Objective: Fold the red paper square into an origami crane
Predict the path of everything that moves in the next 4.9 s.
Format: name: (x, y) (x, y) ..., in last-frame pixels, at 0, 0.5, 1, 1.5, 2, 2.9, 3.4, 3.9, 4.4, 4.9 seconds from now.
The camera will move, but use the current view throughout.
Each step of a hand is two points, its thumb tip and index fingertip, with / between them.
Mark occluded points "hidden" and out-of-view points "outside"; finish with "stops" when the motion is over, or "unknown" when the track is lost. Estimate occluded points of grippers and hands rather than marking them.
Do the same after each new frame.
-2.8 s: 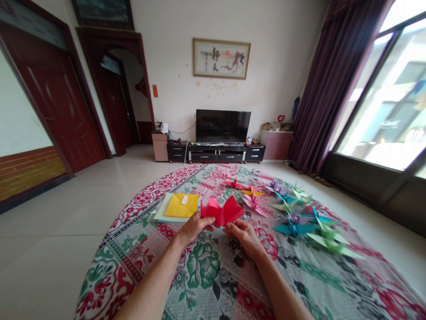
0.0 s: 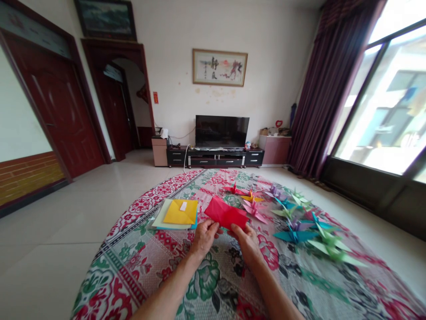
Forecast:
right hand: (232, 223)/(230, 222) (232, 229)/(231, 233) (233, 228)/(231, 232) (234, 228)/(231, 227) (235, 226)/(233, 222) (229, 224)/(227, 224) (228, 227)/(226, 231) (229, 227)/(227, 230) (231, 224)/(229, 226) (234, 223)/(234, 221)

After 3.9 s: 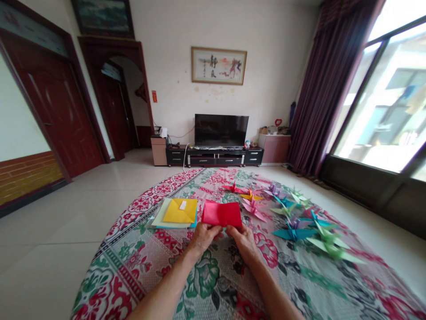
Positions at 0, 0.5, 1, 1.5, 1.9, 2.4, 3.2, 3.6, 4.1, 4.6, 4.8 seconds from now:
left hand: (222, 225)/(224, 229) (221, 223)/(224, 226) (222, 222)/(225, 226) (221, 224)/(223, 229) (219, 225)/(222, 231) (219, 224)/(223, 229) (218, 220)/(219, 222) (222, 225)/(224, 226) stops
right hand: (228, 226)/(226, 228) (230, 223)/(229, 225) (233, 221)/(233, 220) (237, 218)/(234, 208) (236, 219)/(233, 214) (237, 220)/(238, 213) (232, 221)/(232, 211) (231, 223)/(229, 223) (232, 224)/(227, 223) (231, 226)/(227, 226) (230, 227)/(228, 229)

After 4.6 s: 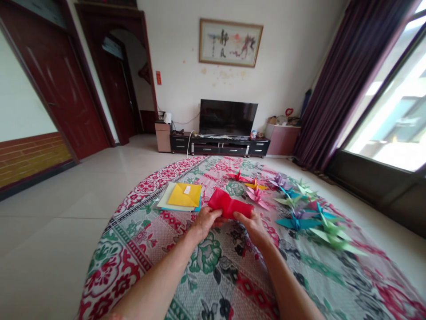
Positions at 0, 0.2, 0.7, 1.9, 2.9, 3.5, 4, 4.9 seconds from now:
left hand: (225, 211)/(226, 212) (225, 212)/(227, 214) (224, 211)/(226, 210) (220, 221)/(226, 218) (218, 205)/(219, 211) (221, 210)/(223, 213) (223, 216)/(226, 221) (228, 214)/(228, 207)
right hand: (235, 212)/(232, 212) (234, 212)/(232, 215) (233, 215)/(232, 218) (231, 217)/(228, 218) (233, 206)/(244, 199) (230, 210)/(228, 206) (232, 213)/(230, 212) (230, 210)/(229, 206)

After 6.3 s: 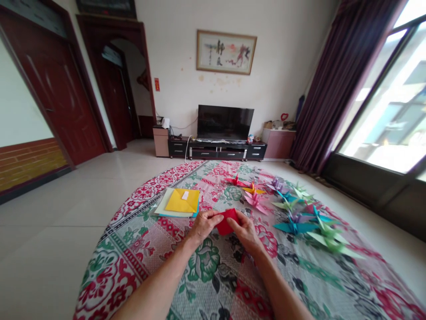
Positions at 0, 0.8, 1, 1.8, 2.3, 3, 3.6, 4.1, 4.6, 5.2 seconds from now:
red origami paper: (227, 220) (224, 221) (222, 223) (210, 209) (213, 209) (221, 201) (222, 201) (224, 202) (228, 203) (247, 199)
left hand: (222, 216)/(225, 216) (222, 213)/(220, 215) (223, 215)/(222, 215) (209, 201)/(209, 202) (212, 201)/(212, 203) (220, 195)/(217, 199) (219, 193)/(215, 199) (222, 195)/(218, 201) (226, 195)/(223, 192) (236, 210)/(239, 209)
right hand: (227, 218)/(225, 214) (230, 216)/(228, 210) (226, 218)/(224, 213) (217, 221)/(216, 220) (217, 220)/(218, 224) (222, 216)/(221, 218) (223, 217)/(223, 214) (226, 215)/(226, 217) (227, 214)/(229, 214) (241, 208)/(242, 209)

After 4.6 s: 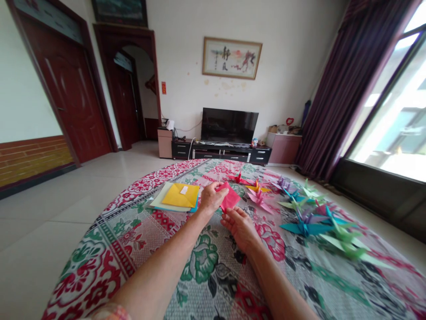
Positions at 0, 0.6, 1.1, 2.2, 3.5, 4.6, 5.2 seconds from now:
red origami paper: (229, 197) (251, 193) (252, 193) (242, 191) (235, 196) (226, 193) (230, 193)
left hand: (227, 189)/(224, 186) (238, 205)/(242, 204) (240, 205)/(241, 205) (236, 200)/(234, 208) (234, 193)/(234, 191) (224, 188)/(223, 189) (226, 187)/(226, 188)
right hand: (228, 208)/(230, 209) (243, 203)/(245, 205) (245, 204)/(249, 207) (240, 204)/(242, 203) (231, 208)/(231, 205) (230, 207)/(229, 208) (230, 207)/(228, 210)

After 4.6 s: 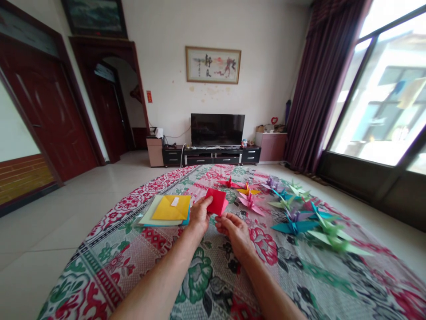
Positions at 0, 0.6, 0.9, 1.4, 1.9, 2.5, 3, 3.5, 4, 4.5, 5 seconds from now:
red origami paper: (216, 202) (220, 201) (221, 201) (222, 206) (218, 209) (219, 209) (219, 210) (221, 207) (221, 215) (222, 217) (222, 219)
left hand: (213, 196)/(213, 197) (216, 195)/(216, 196) (217, 196)/(218, 196) (219, 197)/(220, 194) (218, 198)/(217, 189) (219, 199)/(219, 189) (219, 201)/(222, 196) (221, 207)/(225, 207) (221, 218)/(223, 220) (222, 217)/(224, 222) (222, 218)/(220, 222)
right hand: (221, 216)/(220, 216) (220, 216)/(220, 219) (220, 216)/(219, 219) (216, 220)/(216, 222) (215, 222)/(216, 229) (216, 219)/(214, 225) (217, 218)/(214, 219) (224, 216)/(225, 206) stops

